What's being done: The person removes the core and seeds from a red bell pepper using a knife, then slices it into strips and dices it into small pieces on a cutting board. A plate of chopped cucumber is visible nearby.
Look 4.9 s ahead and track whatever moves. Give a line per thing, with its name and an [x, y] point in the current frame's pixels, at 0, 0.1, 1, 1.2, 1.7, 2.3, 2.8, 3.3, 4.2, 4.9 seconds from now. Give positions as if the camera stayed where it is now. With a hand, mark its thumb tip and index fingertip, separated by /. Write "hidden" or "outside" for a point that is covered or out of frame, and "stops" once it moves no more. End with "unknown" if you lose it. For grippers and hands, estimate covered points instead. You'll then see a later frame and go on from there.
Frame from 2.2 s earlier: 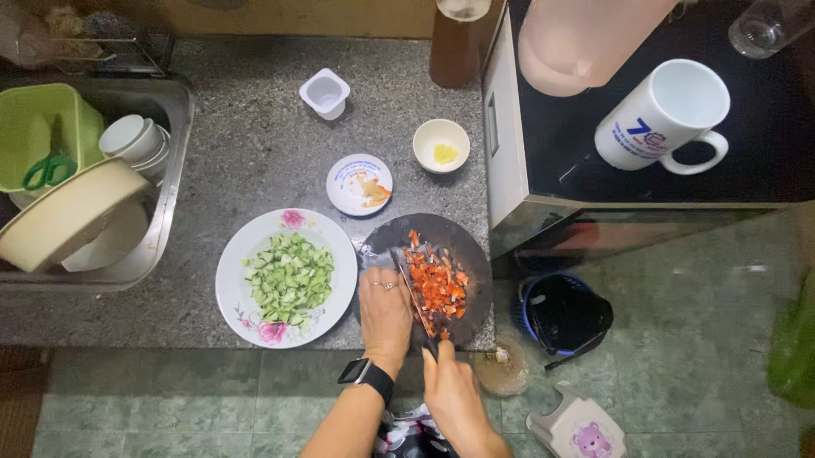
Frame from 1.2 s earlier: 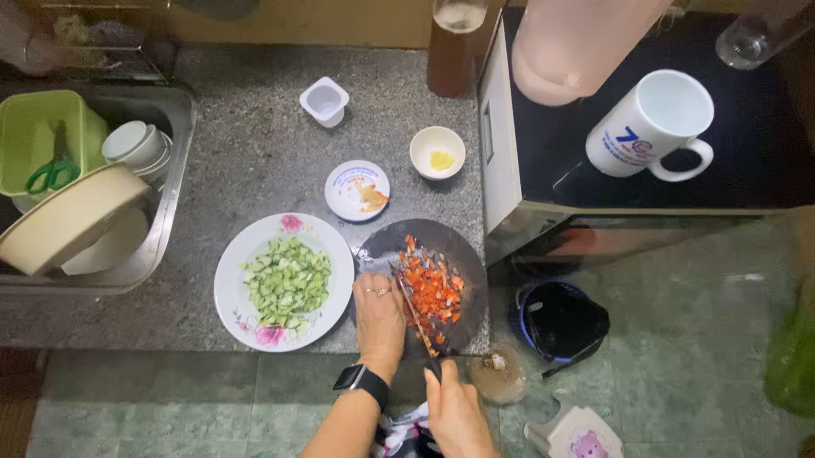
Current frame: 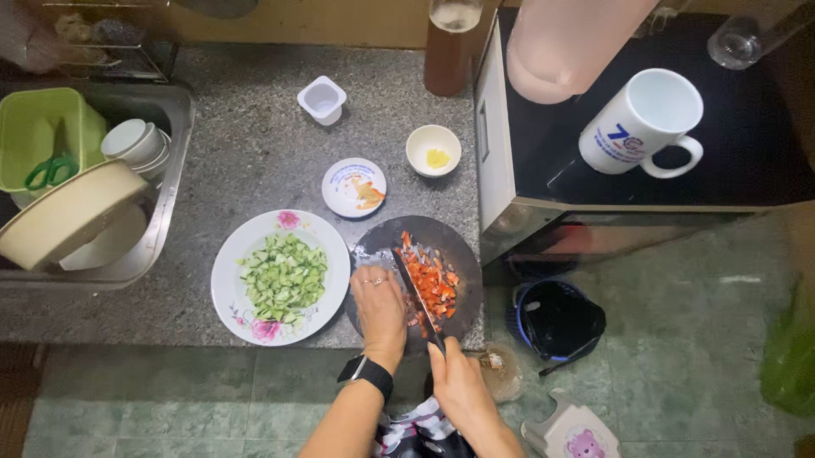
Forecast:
black-handled kitchen knife: [420, 307] [422, 306] [423, 316] [423, 325] [426, 310] [419, 310] [423, 311] [427, 314] [427, 310] [422, 330]
right hand: [433, 347]/[442, 352] [433, 346]/[441, 350] [431, 358]/[443, 359] [432, 365]/[443, 362] [435, 355]/[446, 358] [431, 354]/[442, 355] [435, 350]/[442, 354] [437, 360]/[446, 360] [436, 354]/[444, 357] [433, 374]/[445, 371]

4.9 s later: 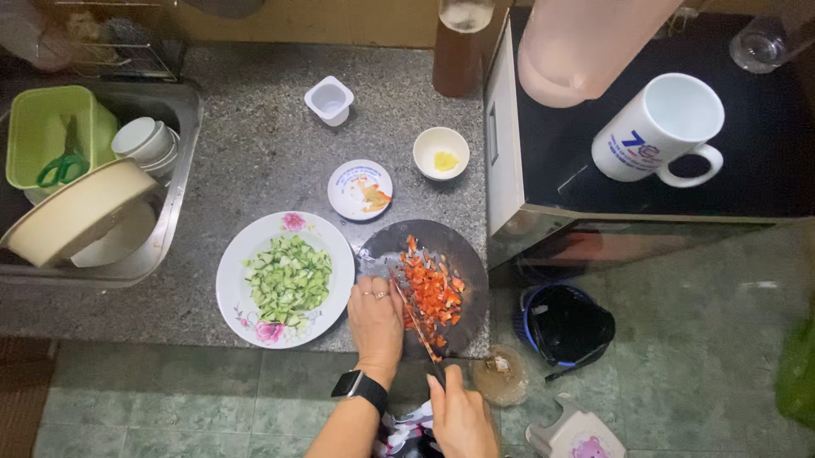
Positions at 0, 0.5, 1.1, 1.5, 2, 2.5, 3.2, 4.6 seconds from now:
black-handled kitchen knife: [422, 335] [416, 323] [423, 314] [423, 338] [422, 321] [412, 322] [414, 323] [426, 335]
left hand: [393, 286]/[385, 290] [391, 291]/[385, 292] [396, 312]/[388, 288] [392, 291]/[384, 293] [393, 291]/[387, 296] [392, 297]/[387, 293] [393, 295]/[387, 292] [405, 326]/[398, 293]
right hand: [433, 380]/[445, 377] [423, 358]/[438, 354] [432, 354]/[442, 357] [432, 379]/[446, 374] [433, 362]/[447, 366] [423, 361]/[438, 362] [423, 360]/[435, 362] [435, 372]/[446, 369]

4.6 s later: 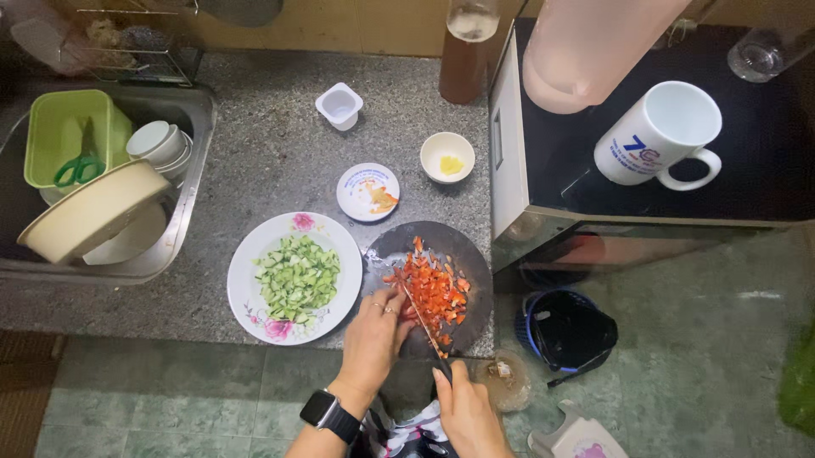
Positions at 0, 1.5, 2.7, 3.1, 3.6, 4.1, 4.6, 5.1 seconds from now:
black-handled kitchen knife: [429, 336] [426, 322] [418, 323] [425, 326] [427, 323] [421, 324] [414, 323] [409, 319]
left hand: [409, 325]/[402, 293] [400, 313]/[400, 304] [394, 323]/[400, 311] [396, 317]/[402, 304] [393, 329]/[403, 310] [393, 323]/[400, 308] stops
right hand: [438, 372]/[448, 370] [437, 361]/[447, 363] [428, 363]/[443, 361] [435, 370]/[445, 369] [436, 362]/[449, 364] [430, 359]/[443, 360] [426, 364]/[440, 362] [422, 360]/[438, 363]

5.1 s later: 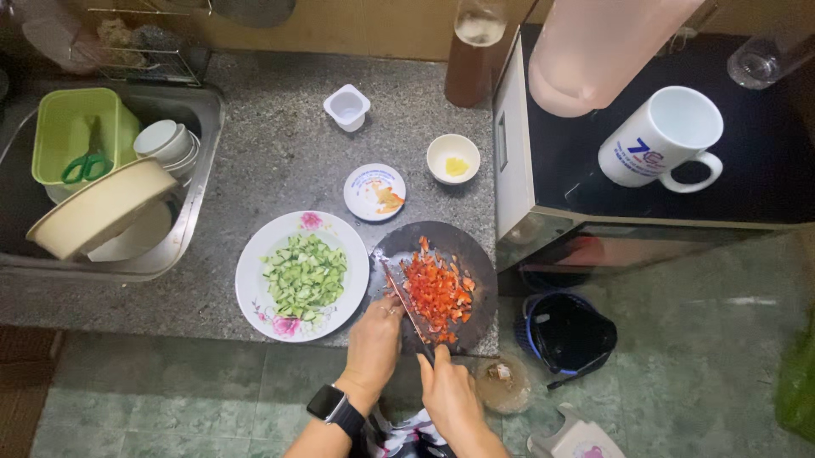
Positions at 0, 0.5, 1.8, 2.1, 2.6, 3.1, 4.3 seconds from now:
black-handled kitchen knife: [411, 321] [416, 328] [413, 322] [418, 327] [415, 324] [410, 321] [347, 292]
left hand: [392, 324]/[403, 306] [390, 321]/[402, 306] [390, 319]/[399, 304] [388, 313]/[396, 305] [385, 316]/[398, 302] [384, 316]/[395, 304] [329, 339]/[357, 294]
right hand: [424, 361]/[439, 364] [424, 366]/[437, 369] [425, 360]/[440, 360] [430, 369]/[443, 370] [426, 365]/[438, 367] [422, 366]/[436, 366] [375, 314]/[367, 337]

